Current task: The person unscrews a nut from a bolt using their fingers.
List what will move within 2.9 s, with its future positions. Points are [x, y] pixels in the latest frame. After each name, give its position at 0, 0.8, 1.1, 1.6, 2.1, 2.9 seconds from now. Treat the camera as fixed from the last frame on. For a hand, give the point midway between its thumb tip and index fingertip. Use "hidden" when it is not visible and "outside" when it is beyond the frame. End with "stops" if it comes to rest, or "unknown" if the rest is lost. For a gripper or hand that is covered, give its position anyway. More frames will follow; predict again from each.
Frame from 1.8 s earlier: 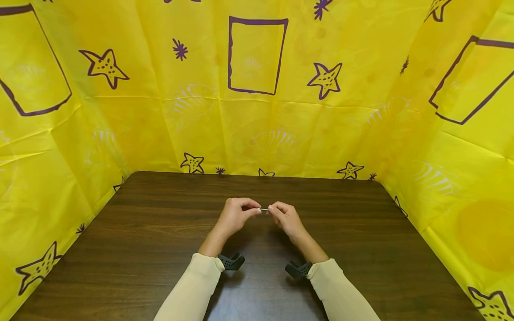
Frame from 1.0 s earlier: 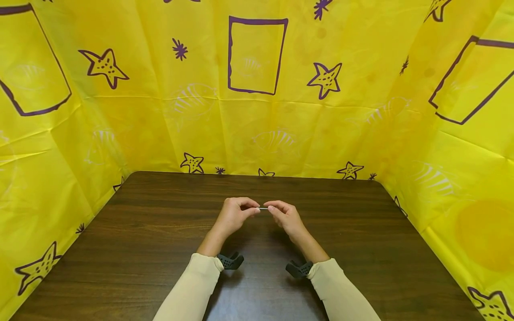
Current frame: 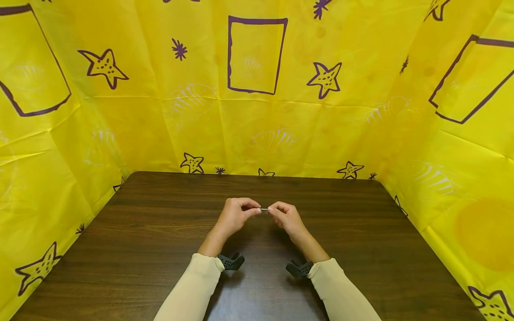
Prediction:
small metal bolt: [263, 209] [260, 211] [259, 213] [259, 220] stops
small metal nut: [269, 210] [268, 211] [268, 215] [269, 221] stops
left hand: [258, 211] [254, 213] [253, 215] [252, 222] stops
right hand: [266, 212] [265, 214] [265, 219] [265, 223] stops

